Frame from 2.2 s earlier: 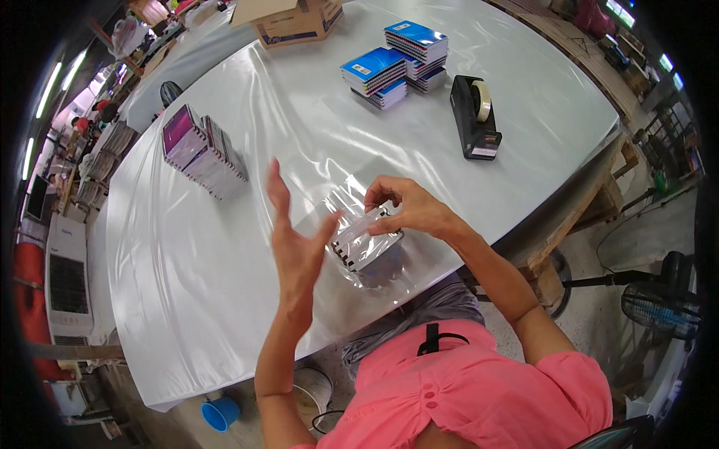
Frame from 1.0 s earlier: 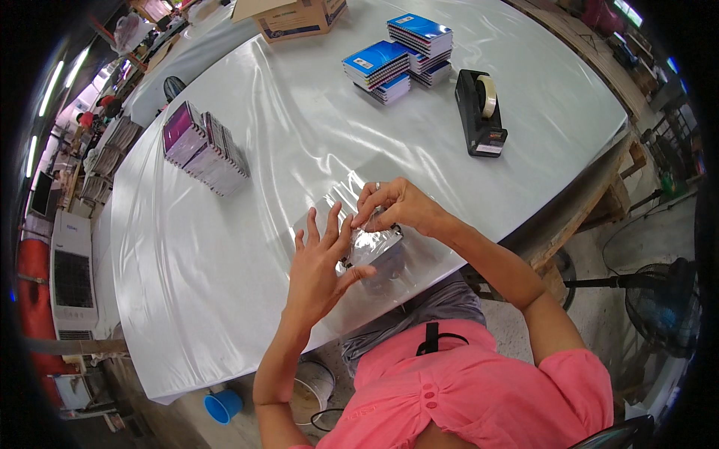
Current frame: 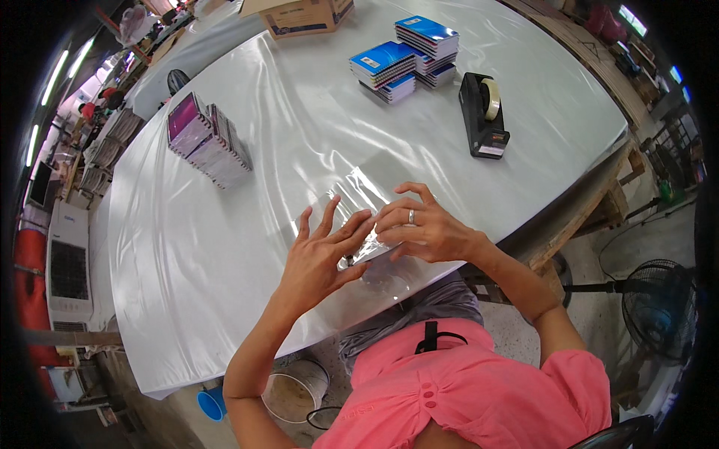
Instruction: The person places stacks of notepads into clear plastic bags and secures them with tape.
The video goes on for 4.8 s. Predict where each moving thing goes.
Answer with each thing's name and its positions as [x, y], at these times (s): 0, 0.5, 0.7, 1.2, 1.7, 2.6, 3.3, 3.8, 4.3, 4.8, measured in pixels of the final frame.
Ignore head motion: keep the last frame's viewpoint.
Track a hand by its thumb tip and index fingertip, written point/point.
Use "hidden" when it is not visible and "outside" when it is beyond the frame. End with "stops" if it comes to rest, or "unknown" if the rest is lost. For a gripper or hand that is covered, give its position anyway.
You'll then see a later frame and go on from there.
purple notepad stack in clear plastic: [371, 249] [374, 246] [374, 246] [370, 245] [371, 240] stops
left hand: [365, 268]/[374, 223] [325, 189]/[320, 160] [316, 225]/[300, 193] [376, 271]/[337, 208] [367, 264]/[344, 210] [358, 263]/[354, 235] [351, 264]/[341, 231] [356, 266]/[331, 227] [360, 259]/[356, 227] [359, 259]/[356, 227]
right hand: [399, 263]/[380, 238] [383, 223]/[371, 169] [374, 207]/[363, 164] [331, 213]/[321, 215] [336, 215]/[329, 218] [387, 254]/[373, 232] [401, 194]/[385, 179] [388, 257]/[376, 235] [378, 248]/[374, 236] [386, 257]/[381, 231]

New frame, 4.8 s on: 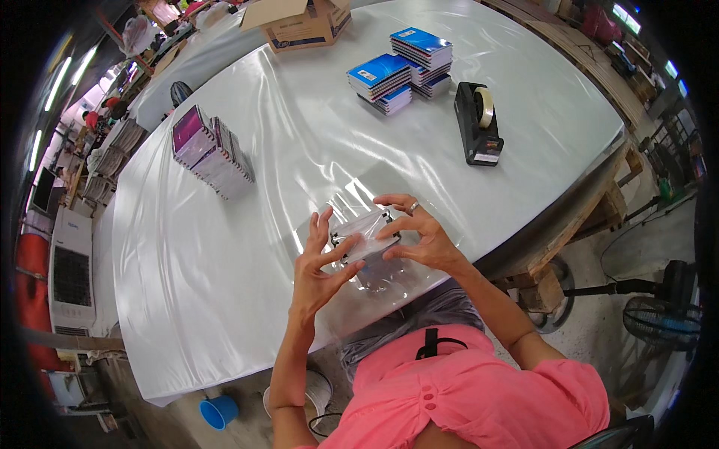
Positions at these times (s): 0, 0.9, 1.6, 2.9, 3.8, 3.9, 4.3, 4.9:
left hand: [360, 265]/[356, 234] [361, 267]/[357, 236] [357, 242]/[355, 219] [353, 269]/[359, 221] [352, 270]/[365, 226] [350, 271]/[363, 226] [353, 267]/[365, 228] [357, 270]/[370, 228]
right hand: [386, 263]/[380, 238] [355, 193]/[347, 165] [369, 239]/[377, 228] [394, 266]/[362, 237] [492, 144]/[491, 139] [497, 151]/[493, 151] [437, 198]/[440, 208] [380, 263]/[383, 272]

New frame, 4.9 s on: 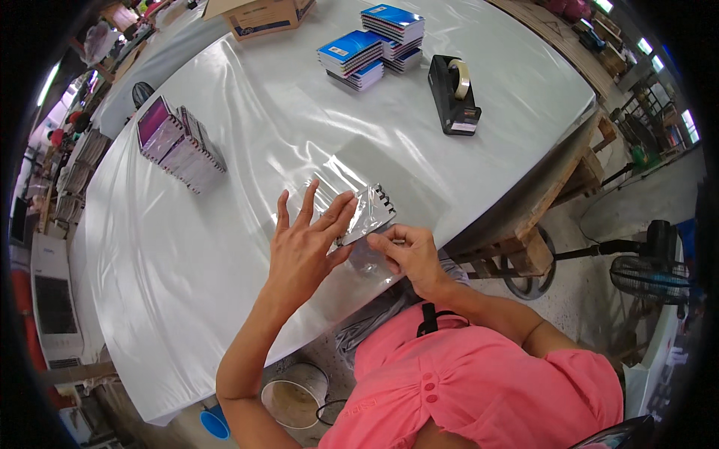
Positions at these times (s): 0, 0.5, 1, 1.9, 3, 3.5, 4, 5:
purple notepad stack in clear plastic: [366, 221] [362, 222] [359, 220] [187, 111] [146, 118] stops
blue spiral notepad stack: [349, 53] [349, 53] [349, 53] [349, 53] [349, 53] [354, 54] [332, 145] [354, 239]
left hand: [346, 249]/[356, 202] [370, 271]/[342, 175] [358, 215]/[342, 184] [197, 155]/[192, 90] [242, 210]/[210, 199] [239, 209]/[217, 196] [286, 188]/[253, 167] [382, 270]/[307, 209]
right hand: [370, 239]/[374, 248] [366, 242]/[366, 247] [366, 245]/[362, 242] [381, 253]/[382, 253] [364, 58]/[365, 76] [326, 72]/[343, 63] [369, 147]/[359, 143] [371, 265]/[357, 206]

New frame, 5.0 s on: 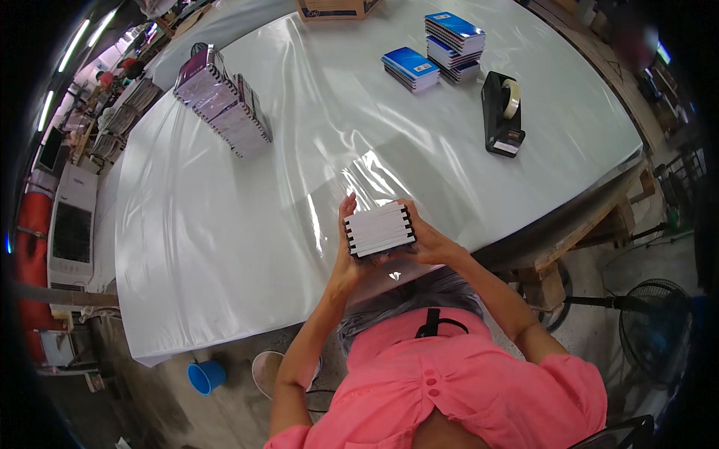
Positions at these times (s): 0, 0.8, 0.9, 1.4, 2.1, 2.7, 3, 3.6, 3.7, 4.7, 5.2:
blue spiral notepad stack: [379, 230] [410, 198] [392, 203] [380, 207] stops
left hand: [398, 267]/[342, 194] [369, 279]/[372, 243] [367, 272]/[353, 230] [366, 274]/[339, 232] [361, 256]/[335, 226] [313, 252]/[269, 221] [303, 252]/[265, 223] [358, 198]/[326, 176] [366, 201]/[332, 177] [373, 207]/[342, 178] [379, 213]/[344, 178]
right hand: [389, 259]/[389, 201] [414, 187]/[413, 178] [394, 191]/[395, 185] [385, 204]/[396, 188] [422, 195]/[424, 193] [445, 200]/[457, 190] [446, 197]/[453, 187] [392, 203]/[398, 199] [391, 203]/[397, 200] [375, 229]/[379, 222] [417, 207]/[403, 187]

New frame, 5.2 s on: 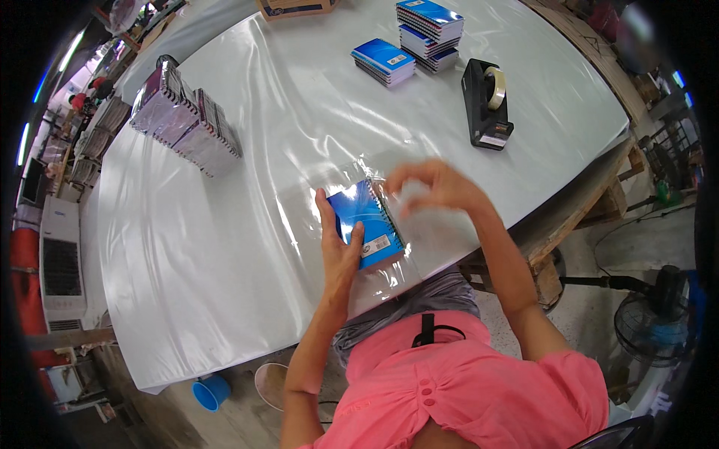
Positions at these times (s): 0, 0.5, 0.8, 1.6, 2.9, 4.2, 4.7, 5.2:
left hand: [361, 225]/[320, 191] [360, 224]/[319, 190] [357, 224]/[315, 190] [324, 262]/[301, 232] [312, 279]/[279, 257] [312, 166]/[324, 142] [345, 228]/[369, 214] [335, 238]/[387, 202]
right hand: [402, 220]/[385, 199] [336, 143]/[336, 149] [346, 161]/[346, 156] [375, 249]/[372, 242] [364, 237]/[367, 230] [363, 245]/[368, 247] [367, 244]/[365, 246] [364, 249]/[364, 247]

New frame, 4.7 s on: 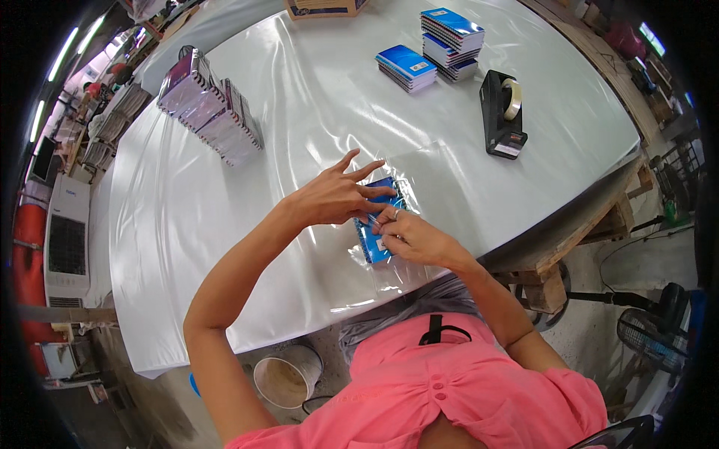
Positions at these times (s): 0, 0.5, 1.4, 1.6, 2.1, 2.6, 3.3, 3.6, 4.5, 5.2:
left hand: [363, 223]/[387, 211] [352, 232]/[405, 201] [345, 216]/[367, 190] [353, 206]/[383, 190] [366, 211]/[390, 193] [365, 212]/[404, 167] [369, 213]/[393, 143] [375, 204]/[402, 146] [373, 213]/[394, 142] [373, 205]/[390, 140]
right hand: [384, 240]/[382, 242] [381, 245]/[380, 242] [381, 246]/[384, 242] [382, 250]/[383, 245] [416, 223]/[387, 220] [408, 226]/[384, 217] [412, 240]/[393, 230] [530, 133]/[532, 128] [490, 164]/[495, 167] [382, 218]/[389, 199]

